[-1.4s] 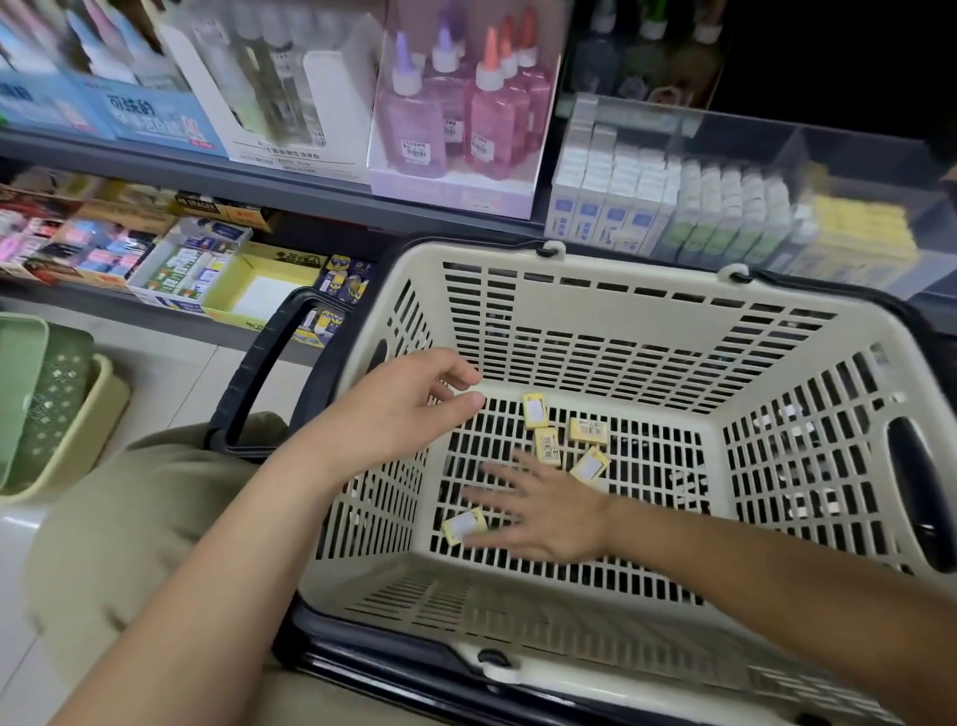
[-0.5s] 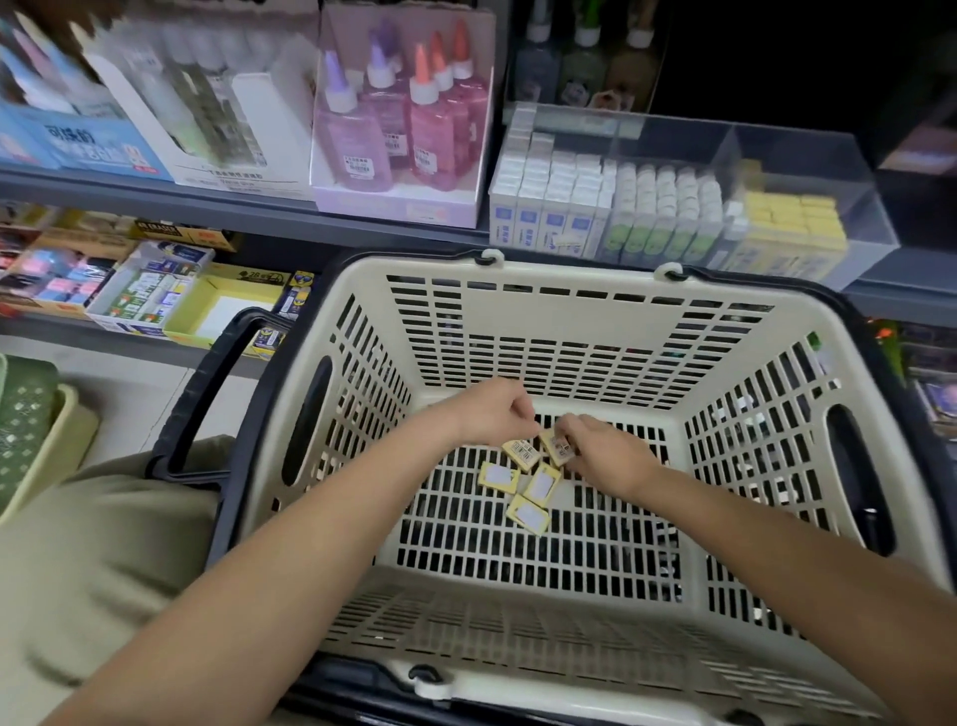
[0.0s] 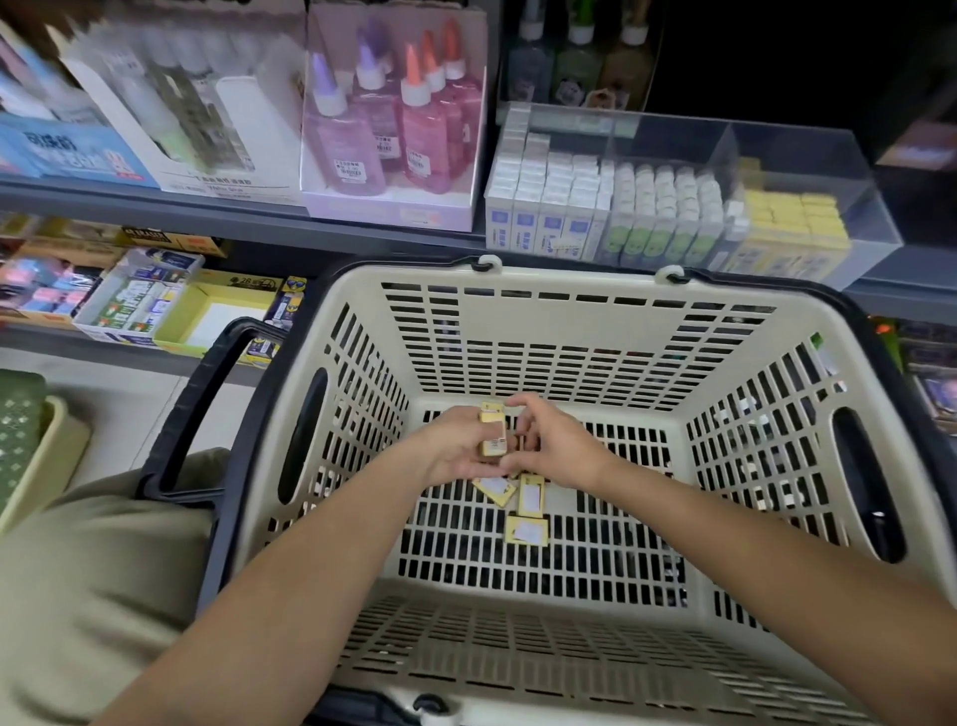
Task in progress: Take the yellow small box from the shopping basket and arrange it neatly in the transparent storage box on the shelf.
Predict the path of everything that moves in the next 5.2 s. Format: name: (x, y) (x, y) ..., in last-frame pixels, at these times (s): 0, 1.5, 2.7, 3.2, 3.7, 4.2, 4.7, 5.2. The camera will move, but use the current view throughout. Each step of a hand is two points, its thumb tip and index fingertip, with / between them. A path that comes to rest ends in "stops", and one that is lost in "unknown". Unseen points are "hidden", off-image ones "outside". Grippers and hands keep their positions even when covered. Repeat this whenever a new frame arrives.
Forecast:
small yellow box: (526, 530) (526, 530) (526, 530) (526, 530) (526, 530) (526, 530) (520, 561) (570, 450)
small yellow box: (531, 495) (531, 495) (531, 495) (533, 504) (517, 492) (489, 460) (471, 455) (493, 434)
small yellow box: (495, 488) (495, 488) (468, 436) (481, 438) hidden hidden hidden hidden
small yellow box: hidden (470, 429) hidden (448, 445) hidden hidden hidden hidden
small yellow box: (493, 442) (445, 439) hidden hidden hidden hidden hidden hidden
left hand: (509, 429)/(516, 428) (468, 414)/(460, 420) (469, 369)/(499, 428) (500, 418)/(499, 434) (497, 448)/(490, 447) (509, 439)/(513, 456) (498, 449)/(495, 447) (518, 426)/(516, 422)
right hand: (498, 461)/(499, 407) (489, 418)/(485, 422) (479, 414)/(474, 419) (538, 507)/(527, 483) (531, 484)/(525, 472) (509, 454)/(509, 448) (499, 555)/(518, 514) (559, 445)/(547, 425)

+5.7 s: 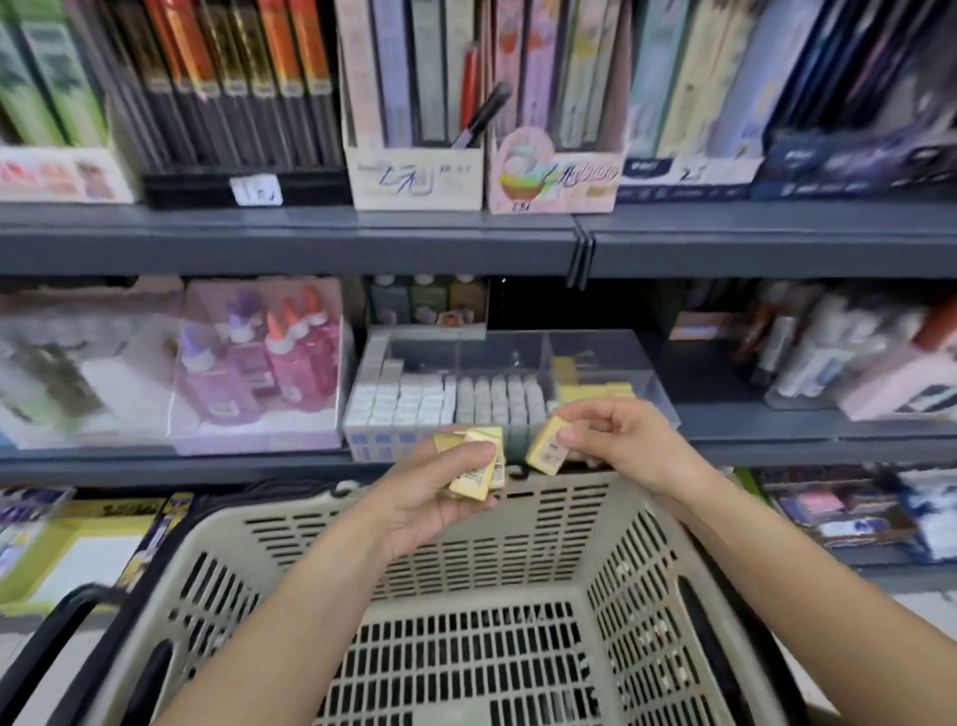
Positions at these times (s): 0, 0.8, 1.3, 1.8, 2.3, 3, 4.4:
small yellow box: (474, 477) (493, 431) (534, 389) (582, 331) hidden hidden hidden
small yellow box: hidden hidden hidden (503, 397) (498, 412) (537, 383) hidden
left hand: (497, 457)/(491, 436) (508, 429)/(505, 399) (532, 368)/(536, 381) (514, 384)/(505, 384) (510, 395)/(496, 391) (535, 358)/(536, 372) (534, 381)/(529, 376)
right hand: (560, 428)/(554, 413) (577, 339)/(562, 336) (518, 409)/(513, 373) (595, 336)/(593, 321) (573, 342)/(563, 332) (540, 361)/(529, 358) (607, 338)/(604, 331)

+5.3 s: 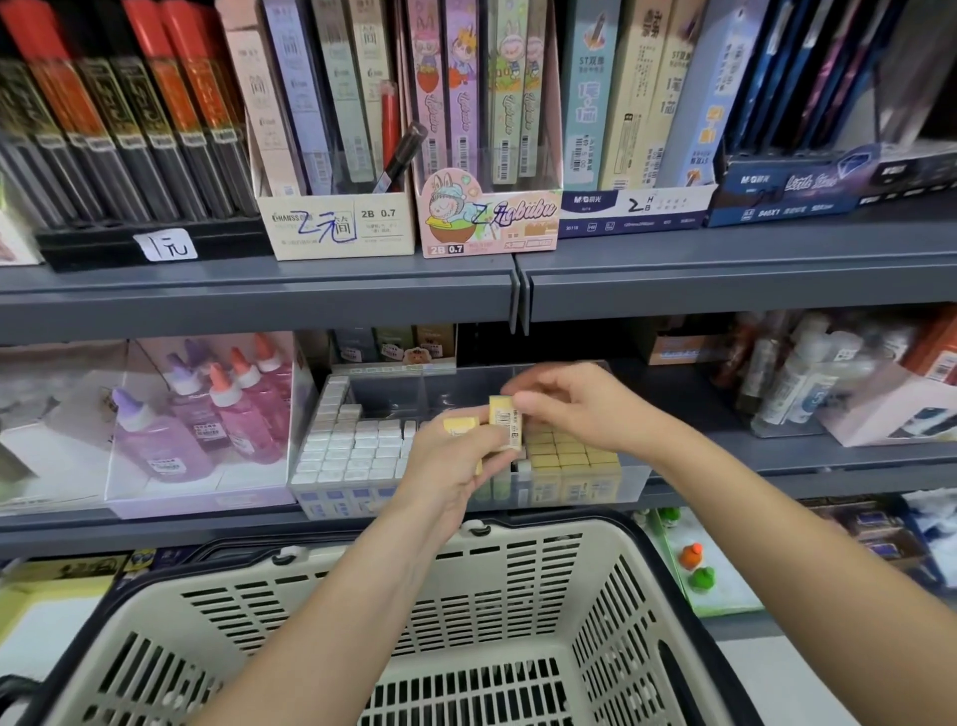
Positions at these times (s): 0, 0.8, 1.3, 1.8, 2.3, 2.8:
small yellow box: (461, 427) (474, 427) (520, 414) hidden hidden hidden
left hand: (507, 431)/(502, 412) (480, 419)/(483, 407) (497, 423)/(494, 405) (425, 536)/(426, 512) (427, 534)/(431, 515) (330, 489)/(284, 450)
right hand: (511, 395)/(498, 398) (562, 388)/(554, 397) (534, 395)/(524, 383) (559, 376)/(549, 384) (555, 375)/(542, 376) (561, 381)/(564, 364)

